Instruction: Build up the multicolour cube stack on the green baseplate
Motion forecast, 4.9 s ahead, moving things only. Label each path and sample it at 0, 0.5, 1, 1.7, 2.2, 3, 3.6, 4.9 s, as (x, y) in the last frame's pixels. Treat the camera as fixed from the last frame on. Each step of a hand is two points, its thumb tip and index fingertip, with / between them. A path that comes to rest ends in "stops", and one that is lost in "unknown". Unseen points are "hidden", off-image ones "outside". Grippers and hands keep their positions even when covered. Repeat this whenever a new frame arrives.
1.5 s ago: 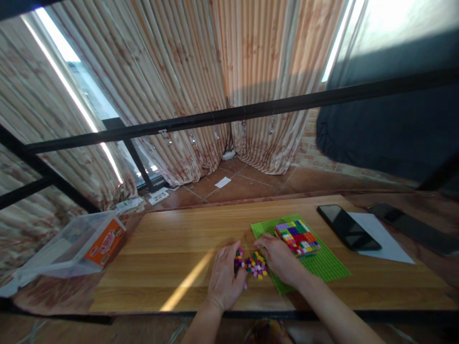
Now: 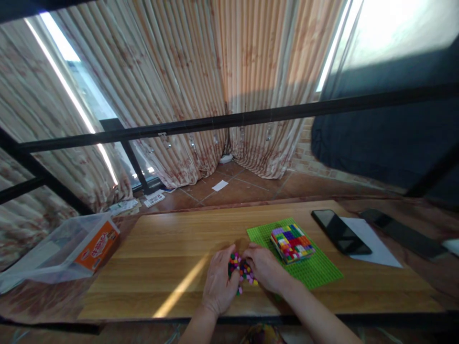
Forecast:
left hand: (233, 271)/(237, 248) (232, 270)/(235, 247) (233, 269)/(238, 248) (248, 270)/(244, 247) (247, 271)/(244, 247) (247, 270)/(244, 247) (245, 253)/(247, 240) (244, 260)/(244, 248)
right hand: (250, 261)/(243, 267) (247, 259)/(239, 260) (271, 248)/(262, 252) (306, 244)/(300, 245) (303, 243)/(300, 243) (307, 235)/(309, 240) (261, 256)/(254, 263) (302, 244)/(294, 246)

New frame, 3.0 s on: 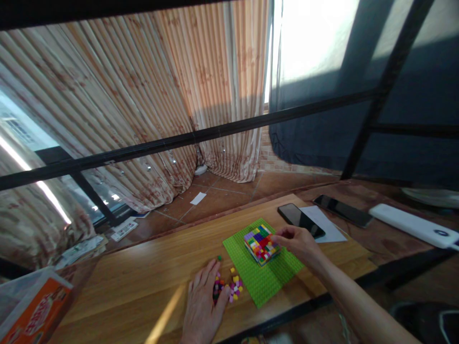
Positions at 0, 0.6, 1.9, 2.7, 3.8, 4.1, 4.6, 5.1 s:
left hand: (225, 288)/(220, 263) (220, 270)/(222, 255) (220, 278)/(220, 264) stops
right hand: (272, 235)/(276, 239) (237, 268)/(232, 277) (270, 245)/(264, 248) (269, 244)/(268, 251) (246, 283)/(240, 286) (249, 290)/(241, 287) (241, 291)/(239, 296) (235, 279)/(235, 290)

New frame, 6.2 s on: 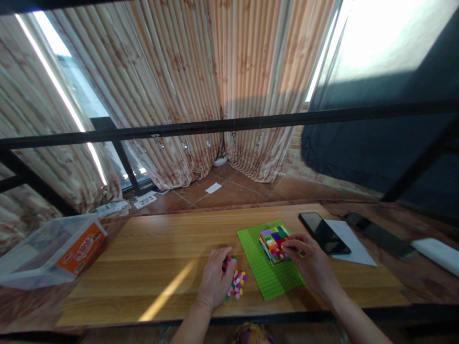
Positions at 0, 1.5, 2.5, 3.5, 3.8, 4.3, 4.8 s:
right hand: (285, 247)/(282, 248) (285, 243)/(283, 248) (246, 271)/(240, 276) (287, 250)/(280, 250) (284, 248)/(277, 249) (283, 247)/(280, 252) (284, 248)/(278, 253)

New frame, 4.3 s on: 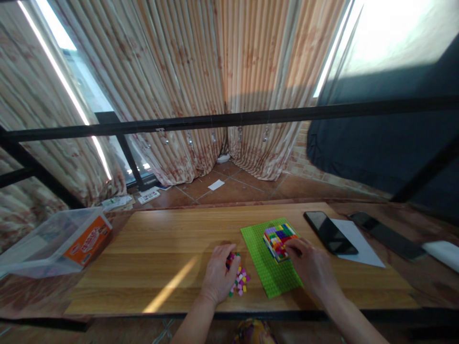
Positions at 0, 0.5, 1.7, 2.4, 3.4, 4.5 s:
small yellow cube: hidden hidden hidden (257, 275) (295, 246) (293, 245)
left hand: (238, 258)/(239, 248) (238, 259)/(238, 248) (233, 254)/(237, 246) (231, 252)/(235, 245) (223, 246)/(225, 239) (225, 248)/(227, 240)
right hand: (288, 245)/(284, 250) (288, 246)/(283, 251) (247, 292)/(244, 292) (263, 279)/(255, 276) (298, 246)/(295, 248) (297, 245)/(294, 248)

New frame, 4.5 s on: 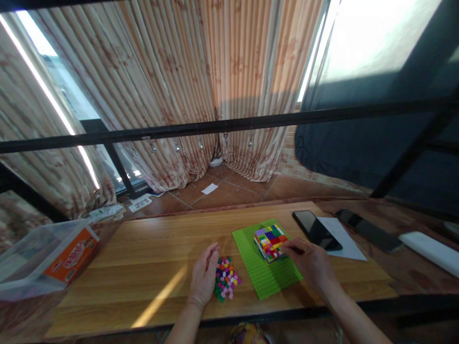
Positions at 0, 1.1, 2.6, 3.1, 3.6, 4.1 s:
right hand: (285, 245)/(283, 249) (237, 281)/(233, 287) (283, 247)/(281, 250) (283, 247)/(280, 250) (283, 246)/(281, 246) (247, 265)/(241, 268)

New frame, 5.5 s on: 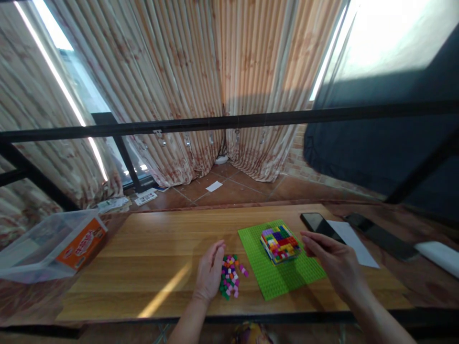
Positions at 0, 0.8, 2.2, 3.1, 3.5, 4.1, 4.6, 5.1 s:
small yellow cube: hidden hidden hidden hidden hidden hidden (243, 252) (287, 247)
left hand: (222, 250)/(225, 243) (223, 250)/(226, 242) (222, 250)/(226, 243) (217, 250)/(222, 242) (215, 249)/(220, 241) (230, 258)/(233, 258) (230, 259)/(232, 263) (232, 265)/(235, 266)
right hand: (303, 239)/(300, 235) (288, 250)/(285, 254) (298, 240)/(297, 240) (235, 264)/(229, 267) (232, 264)/(228, 266) (234, 257)/(231, 263) (244, 253)/(240, 257) (291, 249)/(286, 249)

